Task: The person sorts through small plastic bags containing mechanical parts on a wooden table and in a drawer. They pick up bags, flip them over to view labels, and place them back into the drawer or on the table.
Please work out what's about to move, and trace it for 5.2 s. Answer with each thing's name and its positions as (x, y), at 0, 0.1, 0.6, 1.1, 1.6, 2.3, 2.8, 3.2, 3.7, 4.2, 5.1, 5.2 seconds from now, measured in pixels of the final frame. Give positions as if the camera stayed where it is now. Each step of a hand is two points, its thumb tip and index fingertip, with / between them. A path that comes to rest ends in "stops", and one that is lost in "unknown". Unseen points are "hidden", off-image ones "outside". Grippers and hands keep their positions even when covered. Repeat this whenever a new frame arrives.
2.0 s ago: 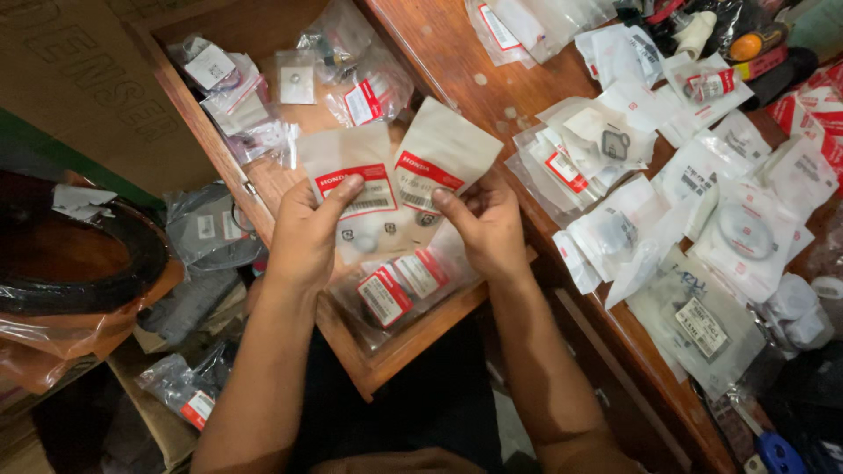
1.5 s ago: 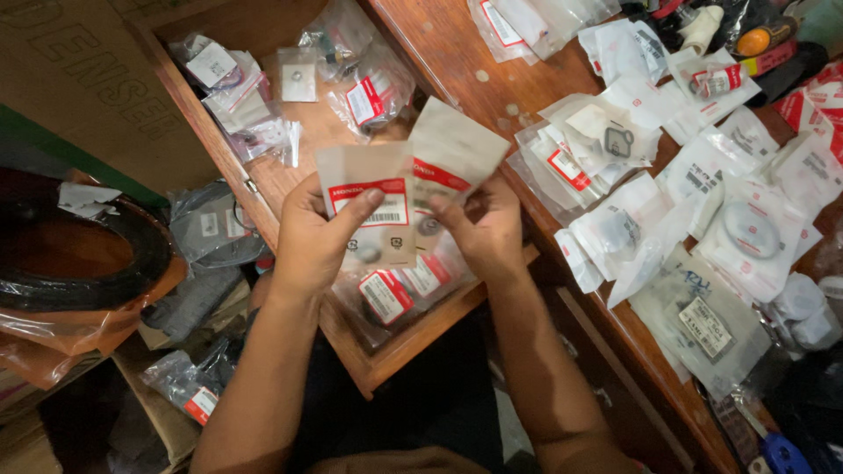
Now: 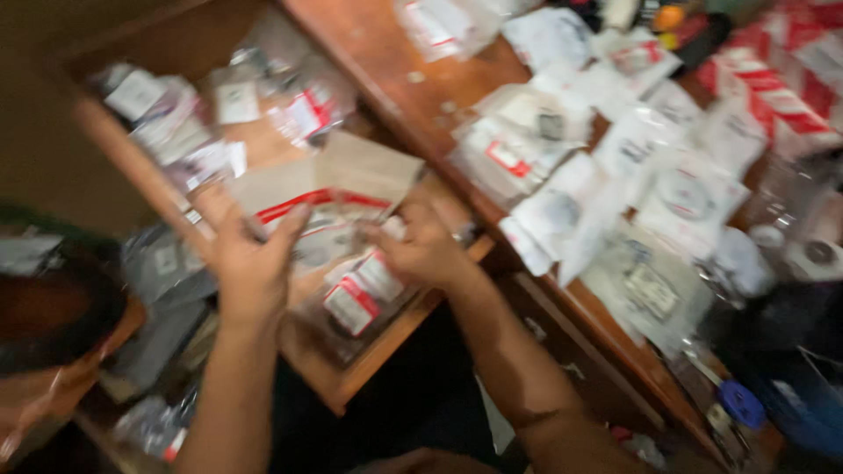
Honda bag with red label and pale washer: (292, 217) (287, 214) (290, 214) (296, 219) (292, 188) (320, 210) (267, 192) (301, 211) (346, 268) (358, 260) (392, 270) (387, 275)
Honda bag with red label and small ring: (365, 191) (362, 196) (345, 189) (338, 186) (361, 170) hidden hidden hidden hidden hidden hidden hidden
clear red-labelled bag with dark round part: (349, 307) (349, 307) (349, 307) (349, 307) (349, 307) (349, 307) (351, 313) (380, 283) (385, 294) (385, 294) hidden hidden
small clear red-labelled parts bag: (381, 276) (381, 276) (381, 276) (381, 276) (381, 276) (378, 271) (369, 272) (380, 259) (397, 240) (419, 225) hidden hidden
left hand: (302, 210)/(284, 187) (294, 205)/(280, 184) (291, 207)/(269, 173) (297, 210)/(276, 168) (303, 179)/(293, 153) (311, 209)/(310, 178) (270, 195)/(263, 160) (304, 214)/(306, 182) (335, 270)/(347, 250) (349, 264)/(376, 239) (349, 310)/(339, 270) (347, 310)/(341, 262)
right hand: (359, 230)/(356, 198) (357, 235)/(350, 201) (357, 221)/(349, 188) (359, 230)/(357, 212) (371, 207)/(363, 192) (370, 280)/(362, 241) (364, 287)/(365, 218) (397, 249)/(383, 224) (398, 227)/(386, 196) (411, 251)/(415, 196) (394, 252)/(399, 221) (393, 250)/(394, 226)

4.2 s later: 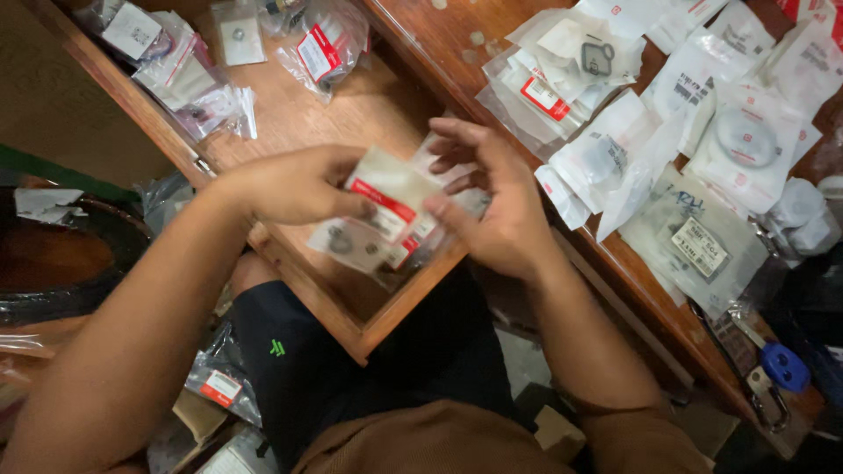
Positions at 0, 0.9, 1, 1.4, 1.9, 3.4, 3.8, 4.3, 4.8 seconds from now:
Honda bag with red label and pale washer: (375, 211) (412, 222) (406, 226) (402, 237) (416, 232) (403, 238) stops
left hand: (366, 216)/(394, 190) (366, 264)/(356, 223) (365, 264)/(357, 215) (370, 267)/(361, 234) (369, 243)/(369, 201) (426, 180)/(435, 160) (432, 156)/(440, 174) (410, 182)/(406, 162) (376, 198)/(360, 145)
right hand: (432, 200)/(437, 138) (413, 202)/(419, 167) (413, 199)/(414, 174) (434, 176)/(427, 171) (514, 189)/(475, 185) (398, 315)/(390, 295) (392, 321)/(382, 298) (442, 281)/(436, 271) (435, 246)/(439, 254)

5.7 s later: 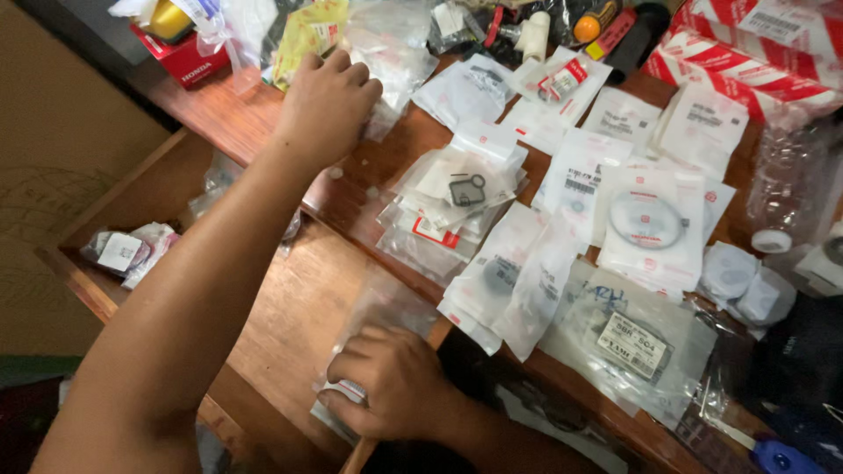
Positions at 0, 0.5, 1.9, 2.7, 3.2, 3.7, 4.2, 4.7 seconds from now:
clear bag with long white part: (375, 86) (344, 42) (345, 123) stops
stack of flat Honda parts bags: (444, 211) (444, 211) (469, 204) (473, 180) (346, 225) (309, 281) (253, 301) (255, 298)
translucent bag with black gasket: (460, 187) (460, 187) hidden hidden hidden (319, 323) (290, 327) (298, 332)
left hand: (367, 105)/(372, 95) (324, 61)/(327, 52) (466, 183)/(452, 158) (457, 211)/(461, 173) (326, 283)/(300, 240) (272, 358)/(224, 302) (262, 335)/(276, 304) (271, 344)/(271, 311)
right hand: (326, 402)/(340, 384) (326, 402)/(344, 386) (329, 392)/(345, 377) (328, 389)/(343, 371) (386, 292)/(355, 267) (328, 315)/(313, 296) (297, 324)/(305, 277) (323, 315)/(327, 303)

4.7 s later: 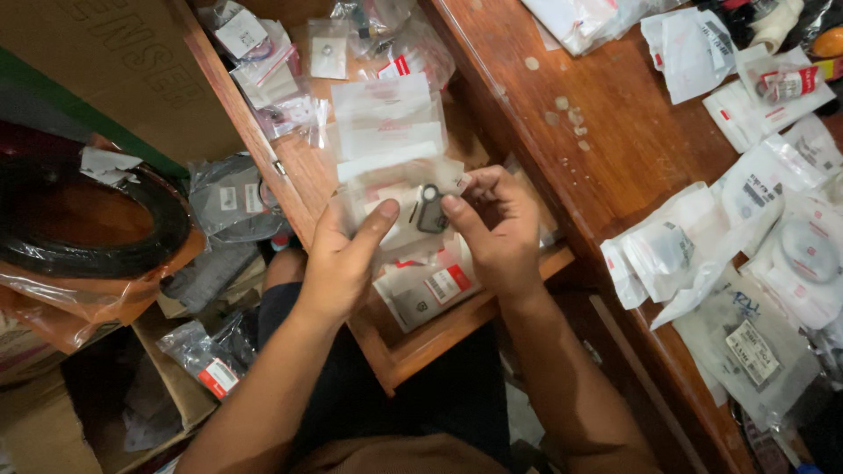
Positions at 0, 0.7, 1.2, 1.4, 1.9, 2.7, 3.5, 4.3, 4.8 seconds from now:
stack of flat Honda parts bags: (390, 151) (353, 145) (352, 142) (353, 141) (347, 151) (383, 172) (348, 157) stops
translucent bag with black gasket: (419, 207) (457, 185) (499, 195) (456, 212) (496, 176) (541, 178) (541, 175) (527, 181) (537, 182)
red-labelled Honda bag with black gasket: hidden (395, 163) (404, 177) (405, 176) (442, 159) (483, 145) (493, 152) (461, 165) (469, 165)
white Honda bag with metal part: hidden hidden hidden hidden (373, 152) (392, 158) (405, 169) (321, 199) (348, 196)
left hand: (391, 206)/(393, 173) (368, 204)/(360, 164) (377, 203)/(357, 163) (381, 203)/(354, 161) (362, 193)/(358, 158) (366, 176)/(359, 148) (385, 176)/(393, 169) (341, 176)/(351, 223) (368, 188)/(367, 226)
right hand: (447, 201)/(456, 191) (497, 175)/(498, 156) (519, 178)/(509, 154) (421, 249)/(441, 198) (467, 190)/(466, 169) (504, 173)/(521, 162) (519, 171)/(514, 158) (495, 176)/(499, 163) (505, 180)/(506, 167)

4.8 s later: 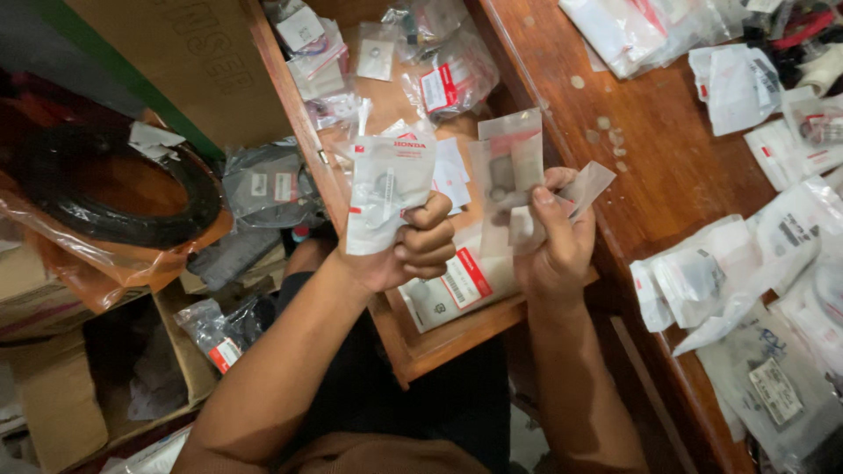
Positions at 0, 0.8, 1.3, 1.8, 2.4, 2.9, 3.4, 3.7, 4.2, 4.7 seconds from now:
translucent bag with black gasket: (574, 198) (574, 204) (542, 206) (503, 227) (550, 210) (570, 219) (558, 208) (577, 198) stops
red-labelled Honda bag with black gasket: (508, 174) (503, 167) (471, 173) (463, 187) (485, 184) (516, 180) (494, 195) (513, 184) (520, 183) (519, 190)
white Honda bag with metal part: (390, 191) (451, 193) (422, 194) (422, 192) (414, 185) (401, 151) (433, 182) (443, 187) (437, 195) (447, 210)
left hand: (412, 185)/(403, 222) (414, 177)/(447, 180) (441, 191)/(444, 173) (449, 205)/(436, 165) (433, 204)/(439, 164) (394, 175)/(384, 145) (421, 174)/(421, 155) (430, 180)/(431, 163) (427, 200)/(436, 185) (452, 226)/(455, 188)
right hand: (542, 192)/(545, 180) (537, 188)/(552, 181) (504, 196)/(513, 194) (474, 236)/(487, 178) (522, 203)/(510, 199) (542, 197)/(543, 193) (521, 197)/(522, 197) (553, 181)/(550, 178) (565, 183)/(559, 173) (568, 186)/(552, 160)

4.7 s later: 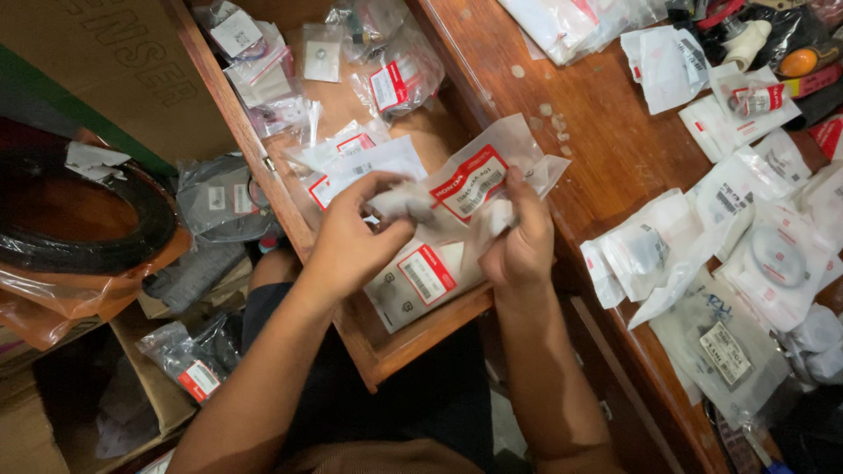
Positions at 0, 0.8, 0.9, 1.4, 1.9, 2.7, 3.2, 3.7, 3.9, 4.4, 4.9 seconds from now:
translucent bag with black gasket: (529, 188) (531, 194) (528, 195) (480, 208) (475, 196) (476, 201) (481, 201) (499, 204) (487, 202) (474, 215) (479, 228)
red-labelled Honda bag with black gasket: (472, 182) (444, 165) (429, 159) (411, 144) (415, 201) (420, 183) (430, 182) (425, 182) (427, 184) (415, 219) (418, 206)
white Honda bag with metal part: (402, 207) (381, 182) (376, 180) (357, 179) (383, 188) (387, 183) (380, 188) (369, 185) stops
left hand: (408, 222)/(408, 185) (381, 190)/(370, 162) (377, 183)/(365, 157) (350, 191)/(346, 149) (393, 194)/(386, 166) (385, 188)/(376, 174) (397, 195)/(384, 170) (387, 191)/(373, 158) (388, 191)/(376, 161) (375, 199)/(375, 160) (379, 191)/(375, 169)
right hand: (518, 174)/(500, 150) (543, 177)/(510, 171) (540, 169)/(515, 182) (480, 193)/(460, 181) (450, 202)/(442, 179) (433, 196)/(447, 196) (441, 196)/(441, 193) (472, 196)/(472, 172) (446, 200)/(455, 182) (444, 223)/(438, 203) (467, 208)/(456, 195)

